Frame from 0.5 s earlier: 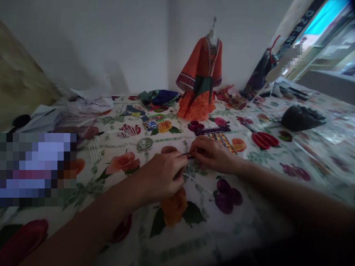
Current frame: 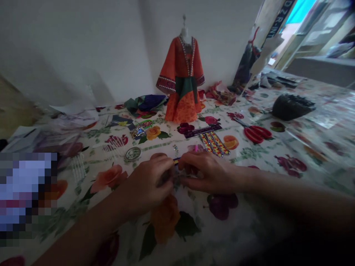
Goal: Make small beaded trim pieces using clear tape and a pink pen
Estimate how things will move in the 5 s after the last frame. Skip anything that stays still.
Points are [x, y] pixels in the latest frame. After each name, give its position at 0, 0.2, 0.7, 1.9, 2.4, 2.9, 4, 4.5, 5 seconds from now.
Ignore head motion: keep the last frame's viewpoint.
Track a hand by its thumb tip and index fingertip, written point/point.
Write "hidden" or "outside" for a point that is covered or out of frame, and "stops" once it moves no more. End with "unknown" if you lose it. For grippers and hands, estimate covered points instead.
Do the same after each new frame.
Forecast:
dark trim strip with colorful beads: [176, 163] [176, 164] [172, 163] [171, 160] [168, 165] stops
pink pen: [196, 149] [196, 149] [196, 149] [196, 149] [196, 149] [190, 163] [176, 133] stops
left hand: [170, 180]/[168, 183] [168, 176]/[169, 180] [169, 166]/[171, 170] [167, 160]/[165, 164] [164, 190]/[168, 190] [172, 194]/[173, 184] [180, 187]/[180, 175] [186, 190]/[185, 178] [187, 188]/[187, 179]
right hand: [183, 182]/[184, 174] [185, 178]/[186, 178] [194, 152]/[196, 154] [285, 85]/[284, 83] [203, 152]/[194, 151] [199, 155]/[196, 157] [173, 144]/[174, 147] stops

